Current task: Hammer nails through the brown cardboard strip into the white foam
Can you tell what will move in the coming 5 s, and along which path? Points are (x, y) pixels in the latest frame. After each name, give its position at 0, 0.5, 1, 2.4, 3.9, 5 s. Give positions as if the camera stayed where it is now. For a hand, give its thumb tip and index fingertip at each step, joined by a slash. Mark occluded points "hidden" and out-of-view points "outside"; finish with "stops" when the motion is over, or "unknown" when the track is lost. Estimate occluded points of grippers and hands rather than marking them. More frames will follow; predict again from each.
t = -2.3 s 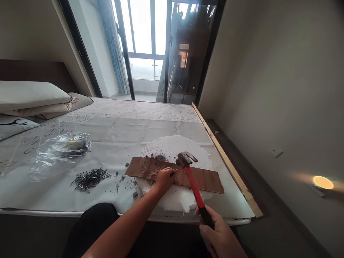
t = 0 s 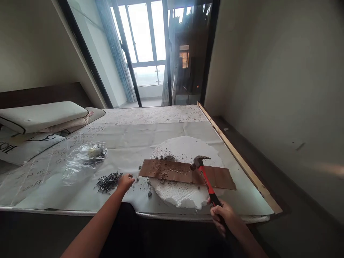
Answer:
red and black claw hammer: (210, 189) (211, 186) (213, 186) (210, 188) (207, 188) (203, 161)
small metal nail: hidden (172, 171) (188, 168) (188, 171) hidden hidden
right hand: (211, 208)/(208, 204) (213, 207)/(209, 201) (216, 207)/(212, 200) (214, 214)/(208, 207) (211, 211)/(206, 207) (206, 169)/(210, 168)

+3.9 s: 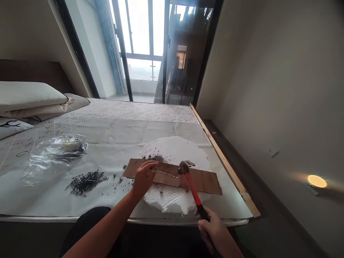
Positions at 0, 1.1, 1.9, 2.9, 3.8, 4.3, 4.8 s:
red and black claw hammer: (196, 196) (193, 166) (188, 166) (186, 163) stops
left hand: (155, 168)/(159, 166) (149, 179)/(154, 182) (154, 186)/(159, 189) (153, 187)/(159, 188) (151, 182)/(158, 178) (150, 181)/(156, 179) (151, 180)/(155, 182)
right hand: (198, 221)/(193, 216) (195, 174)/(198, 173) (178, 171)/(177, 170) (156, 178)/(157, 175) (154, 178)/(155, 175) (151, 174)/(153, 172) unknown

